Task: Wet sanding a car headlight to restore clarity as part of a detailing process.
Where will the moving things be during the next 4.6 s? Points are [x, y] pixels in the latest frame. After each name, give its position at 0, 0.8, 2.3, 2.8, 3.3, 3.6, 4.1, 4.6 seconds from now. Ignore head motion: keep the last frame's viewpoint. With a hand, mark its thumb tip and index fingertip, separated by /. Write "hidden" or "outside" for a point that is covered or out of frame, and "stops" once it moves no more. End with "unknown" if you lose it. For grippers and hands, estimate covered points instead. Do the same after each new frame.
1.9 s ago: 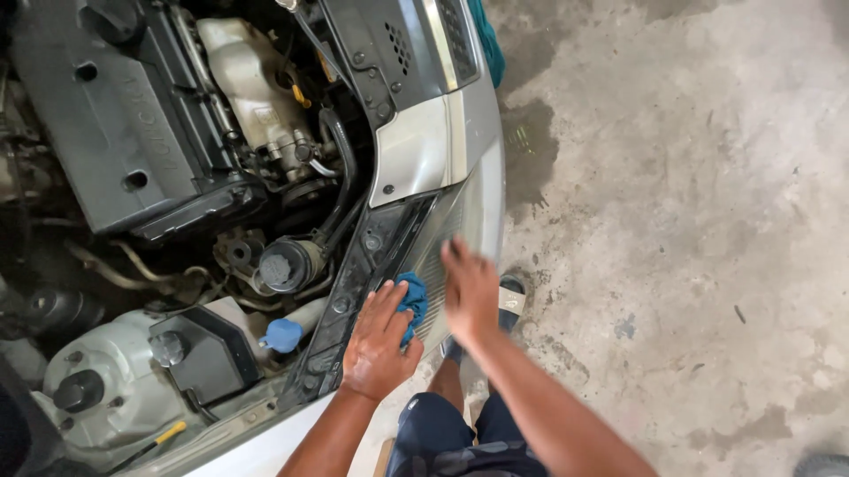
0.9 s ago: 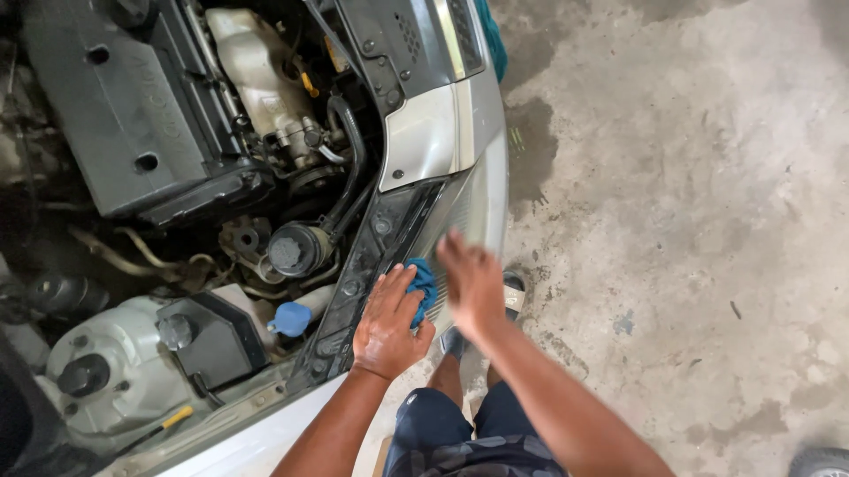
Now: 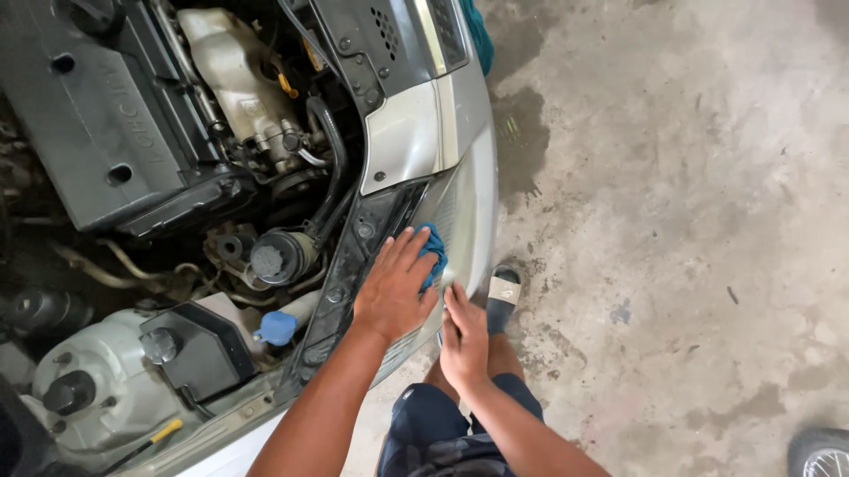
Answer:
small blue cloth: [430, 252] [437, 246] [445, 238] stops
dark sandpaper piece: [448, 303] [480, 212] hidden [465, 295] [460, 295] [476, 185] [478, 213] hidden
right hand: [450, 308]/[450, 282] [482, 214]/[480, 196] [487, 254]/[486, 240] [463, 287]/[468, 263] [462, 290]/[462, 264] [479, 194]/[474, 171] [483, 211]/[483, 191] [483, 244]/[484, 225]

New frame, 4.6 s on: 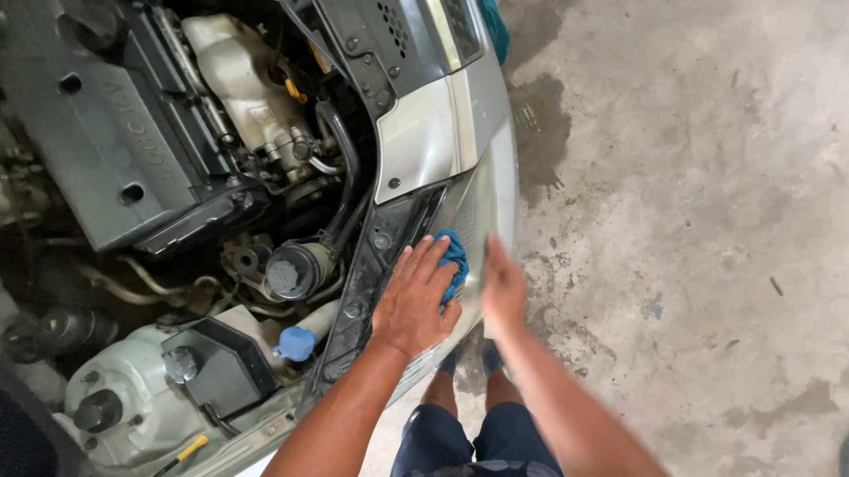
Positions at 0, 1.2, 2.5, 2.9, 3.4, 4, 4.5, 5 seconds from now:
small blue cloth: [451, 261] [450, 268] [402, 307] [402, 325] [412, 221] [430, 245] [415, 206] [414, 307]
dark sandpaper piece: hidden [490, 226] [503, 340] [504, 334] [517, 293] [515, 272] [511, 283] [518, 311]
left hand: [451, 300]/[453, 268] [453, 308]/[452, 272] [433, 348]/[439, 320] [434, 371]/[434, 350] [451, 240]/[443, 222] [457, 277]/[450, 256] [453, 231]/[451, 211] [441, 353]/[450, 325]
right hand: [490, 258]/[491, 238] [494, 210]/[491, 194] [504, 349]/[501, 331] [509, 346]/[506, 328] [519, 301]/[513, 286] [517, 279]/[512, 264] [513, 290]/[508, 274] [521, 322]/[515, 304]

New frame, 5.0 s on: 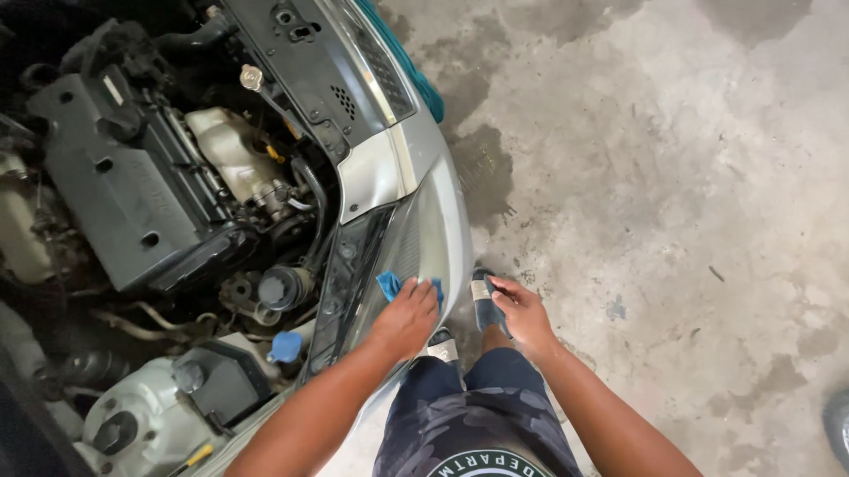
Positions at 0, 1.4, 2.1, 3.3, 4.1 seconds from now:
small blue cloth: [399, 286] [398, 244] [399, 242] [405, 239] [408, 237]
dark sandpaper piece: [492, 286] [437, 258] hidden hidden [459, 179]
left hand: [424, 324]/[432, 301] [412, 268]/[409, 242] [412, 268]/[411, 241] stops
right hand: [495, 295]/[490, 281] [440, 258]/[439, 245] [438, 247]/[438, 229] [429, 281]/[443, 247] [456, 193]/[466, 177]

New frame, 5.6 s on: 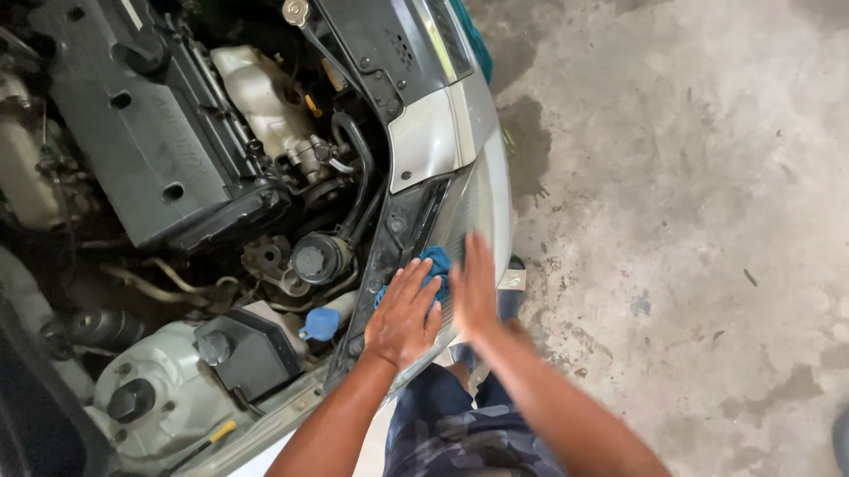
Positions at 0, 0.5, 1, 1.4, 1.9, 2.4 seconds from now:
dark sandpaper piece: hidden hidden hidden hidden [467, 229] [475, 201]
right hand: [453, 268]/[472, 236] [445, 300]/[461, 264] [440, 305]/[448, 259] [442, 283]/[455, 242] [461, 243]/[477, 213] [472, 215]/[479, 197]

